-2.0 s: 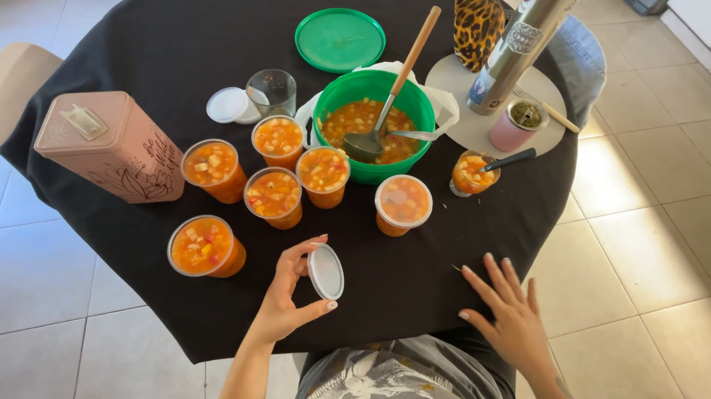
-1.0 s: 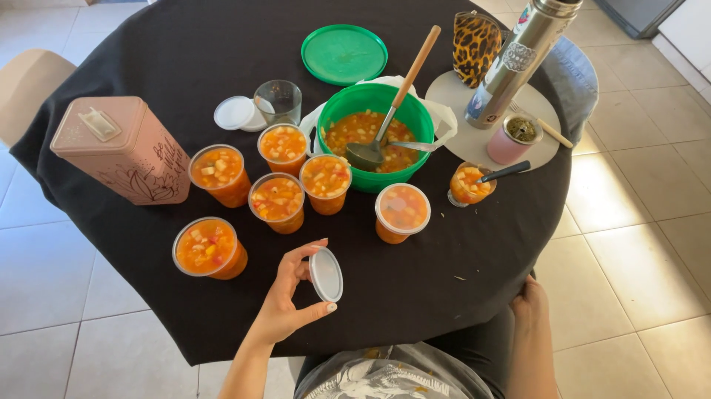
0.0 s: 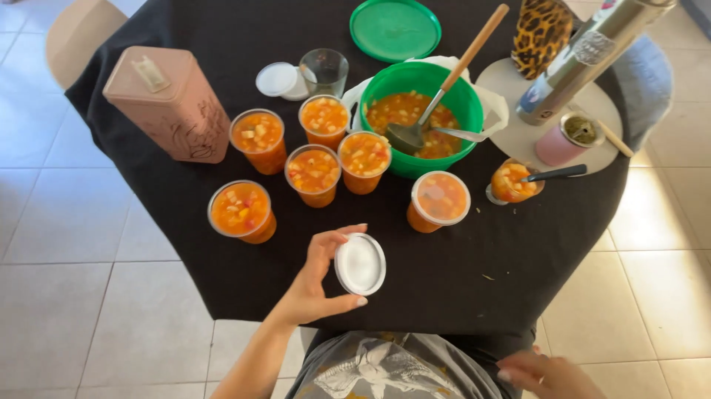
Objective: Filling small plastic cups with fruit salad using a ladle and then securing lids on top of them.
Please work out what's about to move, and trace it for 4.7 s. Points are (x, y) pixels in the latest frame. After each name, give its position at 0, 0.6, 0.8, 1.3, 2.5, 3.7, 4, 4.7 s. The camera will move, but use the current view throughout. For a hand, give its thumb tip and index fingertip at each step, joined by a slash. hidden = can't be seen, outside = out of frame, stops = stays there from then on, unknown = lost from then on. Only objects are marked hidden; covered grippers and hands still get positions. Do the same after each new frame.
translucent round plastic lid: (360, 264) (396, 262) (436, 249) (556, 245) (397, 248) (361, 234) stops
plastic cup of fruit salad: (363, 162) (363, 162) (363, 162) (370, 161) (357, 238) stops
left hand: (365, 296)/(349, 243) (398, 305)/(375, 246) (384, 266)/(369, 185) (372, 180)/(381, 102) (365, 293)/(363, 186) (350, 247)/(351, 217) (349, 245)/(349, 215) (346, 242)/(350, 213)
right hand: (503, 366)/(500, 363) (433, 263)/(453, 249) (474, 258)/(498, 246) (586, 267)/(623, 270) (430, 256)/(450, 247) (385, 244)/(390, 227) (385, 246)/(387, 229) (383, 244)/(381, 230)

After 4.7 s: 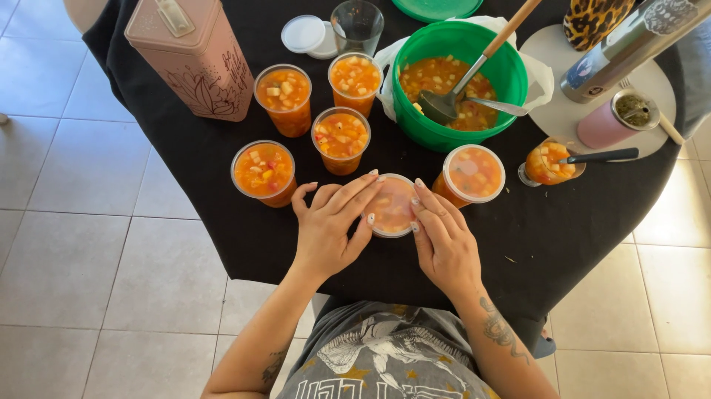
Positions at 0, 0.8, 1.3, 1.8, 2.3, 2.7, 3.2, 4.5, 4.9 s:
translucent round plastic lid: (391, 205) (393, 204) (392, 206) (390, 211) (391, 210) (390, 209) (393, 210) (409, 191) (457, 158)
plastic cup of fruit salad: (390, 209) (392, 208) (391, 211) (388, 218) (390, 217) (388, 215) (392, 215) (407, 197) (453, 165)
lidded plastic cup of fruit salad: (469, 177) (469, 177) (469, 177) (469, 177) (469, 177) (469, 177) (469, 177) (500, 199) (517, 199)
left hand: (374, 212)/(380, 182) (373, 211)/(390, 173) (374, 211)/(390, 175) (388, 174)/(387, 174) (396, 173)/(387, 178) (369, 195)/(382, 173) (385, 216)/(395, 181) (431, 226)/(399, 168) (473, 197)/(446, 139)
right hand: (413, 218)/(411, 203) (412, 220)/(411, 201) (412, 211)/(415, 196) (420, 188)/(405, 198) (417, 182)/(408, 202) (434, 218)/(432, 192) (423, 239)/(454, 200) (464, 221)/(514, 187) (479, 217)/(533, 189)

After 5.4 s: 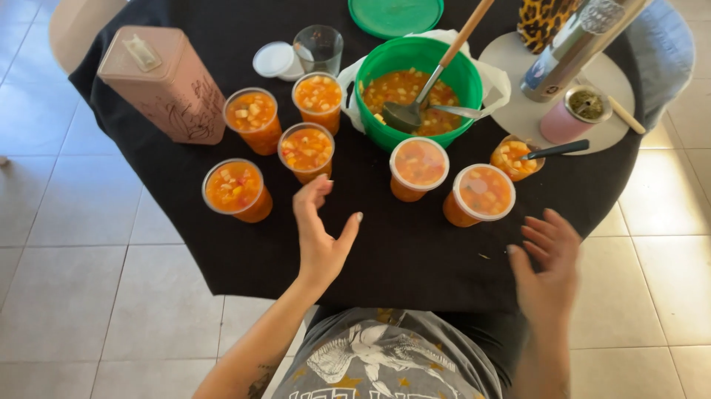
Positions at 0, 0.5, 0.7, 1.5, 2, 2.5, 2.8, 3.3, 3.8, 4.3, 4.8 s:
plastic cup of fruit salad: (307, 152) (307, 153) (318, 147) (336, 141) (336, 140) (336, 141) (336, 139) (343, 136) stops
metal spoon: (458, 111) (458, 111) (458, 111) (467, 74) (458, 76) (458, 98) (464, 94) (426, 82) (368, 80) (430, 46) (429, 65)
left hand: (359, 215)/(326, 176) (331, 185)/(280, 155) (343, 179)/(296, 140) (354, 165)/(326, 121) stops
right hand: (511, 249)/(551, 213) (533, 238)/(570, 225) (525, 203)/(551, 185) (516, 78)/(496, 75) (503, 51)/(473, 64) (486, 61)/(468, 84) (499, 66)/(481, 77) (465, 54)/(449, 66) (426, 45)/(394, 61) (456, 37)/(451, 39) (454, 56)/(446, 60)

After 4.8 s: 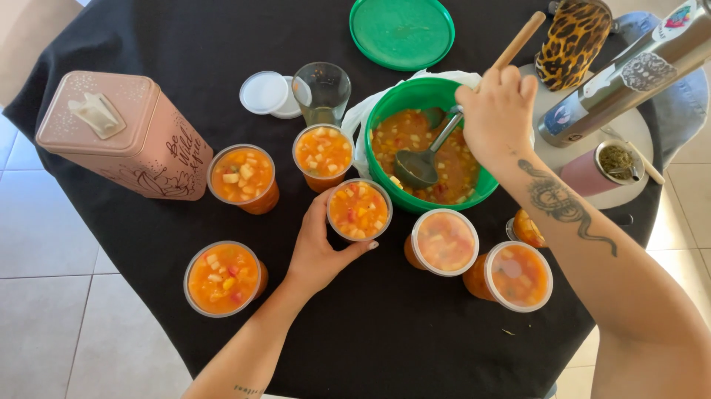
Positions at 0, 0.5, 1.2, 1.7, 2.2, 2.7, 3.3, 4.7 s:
metal spoon: (450, 113) (443, 116) (414, 179) (408, 181) (449, 122) (430, 123) (426, 120) (405, 183)
right hand: (480, 107)/(472, 110) (470, 112)/(467, 112) (460, 167)/(443, 165) (482, 169)/(455, 172) (469, 110)/(472, 109) (445, 98)/(450, 104) (443, 105)/(442, 110) (448, 167)/(437, 171)

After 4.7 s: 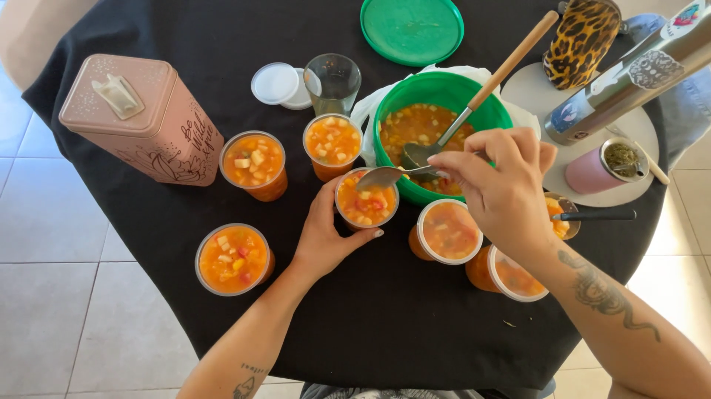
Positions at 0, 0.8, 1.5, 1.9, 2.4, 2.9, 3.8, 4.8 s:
metal spoon: (409, 172) (455, 111) (433, 121) (432, 116) (444, 98) (423, 122) (424, 122) (431, 112)
right hand: (451, 156)/(440, 161) (476, 103)/(477, 99) (447, 121)/(449, 117) (450, 115)/(451, 112) (476, 88)/(467, 97) (441, 118)/(443, 115) (443, 119)/(444, 115) (449, 113)/(450, 107)

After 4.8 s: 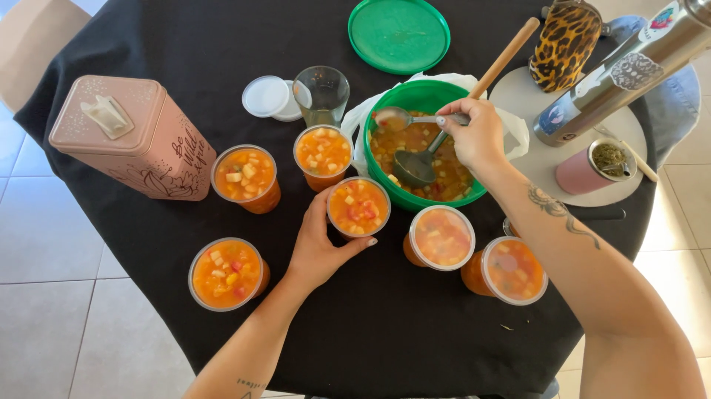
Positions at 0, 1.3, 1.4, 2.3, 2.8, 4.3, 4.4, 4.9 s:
metal spoon: (420, 119) (393, 182) (392, 179) (491, 137) (473, 131) (422, 165) (409, 175) (383, 199)
right hand: (437, 119)/(438, 113) (423, 169)/(421, 168) (427, 170)/(423, 172) (513, 132)/(522, 133) (490, 126)/(491, 124) (454, 151)/(446, 151) (440, 160)/(431, 160) (430, 178)/(406, 194)

